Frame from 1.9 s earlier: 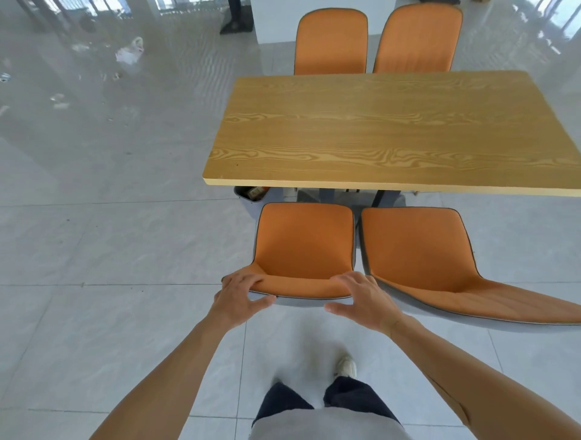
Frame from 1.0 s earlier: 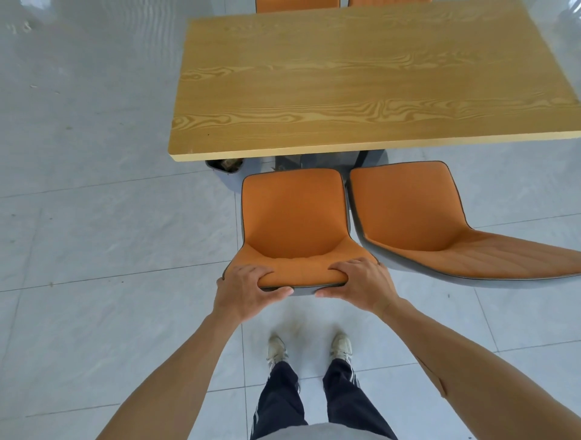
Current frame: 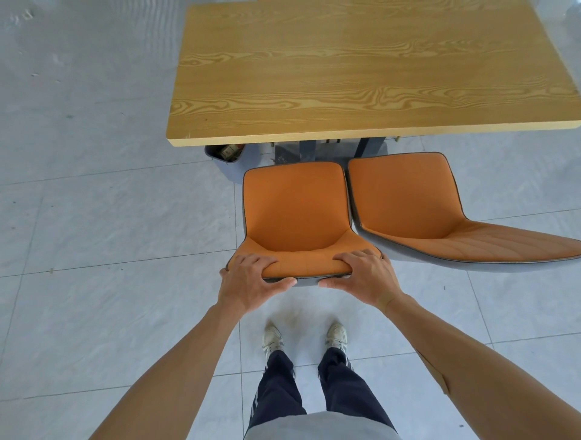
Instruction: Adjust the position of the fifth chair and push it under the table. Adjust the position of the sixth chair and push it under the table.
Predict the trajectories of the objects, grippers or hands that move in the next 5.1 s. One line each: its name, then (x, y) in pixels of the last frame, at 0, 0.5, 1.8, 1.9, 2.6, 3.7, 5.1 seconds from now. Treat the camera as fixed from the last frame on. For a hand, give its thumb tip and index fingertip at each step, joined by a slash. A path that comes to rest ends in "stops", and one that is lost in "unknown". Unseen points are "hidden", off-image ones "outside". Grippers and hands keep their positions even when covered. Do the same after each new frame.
orange chair with grey back: (298, 225) (299, 225) outside stops
left hand: (293, 278)/(276, 261) (294, 278)/(277, 259) outside outside outside outside outside
right hand: (320, 280)/(333, 260) (322, 281)/(332, 256) outside outside outside outside outside

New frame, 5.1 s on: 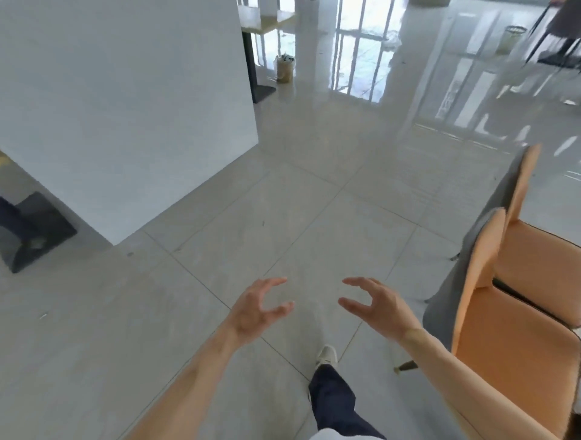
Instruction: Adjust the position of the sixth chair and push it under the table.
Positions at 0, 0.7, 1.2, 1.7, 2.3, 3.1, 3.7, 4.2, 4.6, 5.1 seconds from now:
orange chair with grey back: (495, 336) (495, 336) (495, 336) (495, 336) (502, 302) (498, 317) (495, 325) (497, 331) stops
left hand: (295, 299)/(290, 275) (373, 181)/(373, 169) (434, 162)/(444, 160) (505, 197)/(524, 206) (487, 220)/(502, 238) (493, 227)/(507, 242) (494, 224)/(505, 241) (508, 195)/(520, 204) (528, 147)/(538, 157) (529, 145)/(541, 151)
right hand: (341, 295)/(343, 277) (408, 188)/(414, 184) (456, 173)/(469, 178) (507, 229)/(523, 244) (480, 234)/(488, 261) (479, 242)/(490, 273) (479, 243)/(491, 272) (502, 220)/(509, 246) (529, 157)/(540, 174) (523, 155)/(535, 172)

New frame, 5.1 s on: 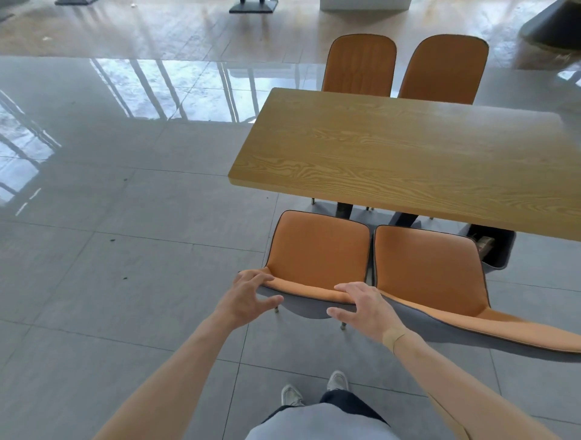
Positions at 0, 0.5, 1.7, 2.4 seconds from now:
left hand: (281, 297)/(273, 278) (276, 295)/(270, 275) (293, 305)/(287, 285) (292, 307)/(285, 286)
right hand: (328, 307)/(335, 286) (316, 308)/(330, 287) (325, 312)/(338, 294) (326, 315)/(341, 295)

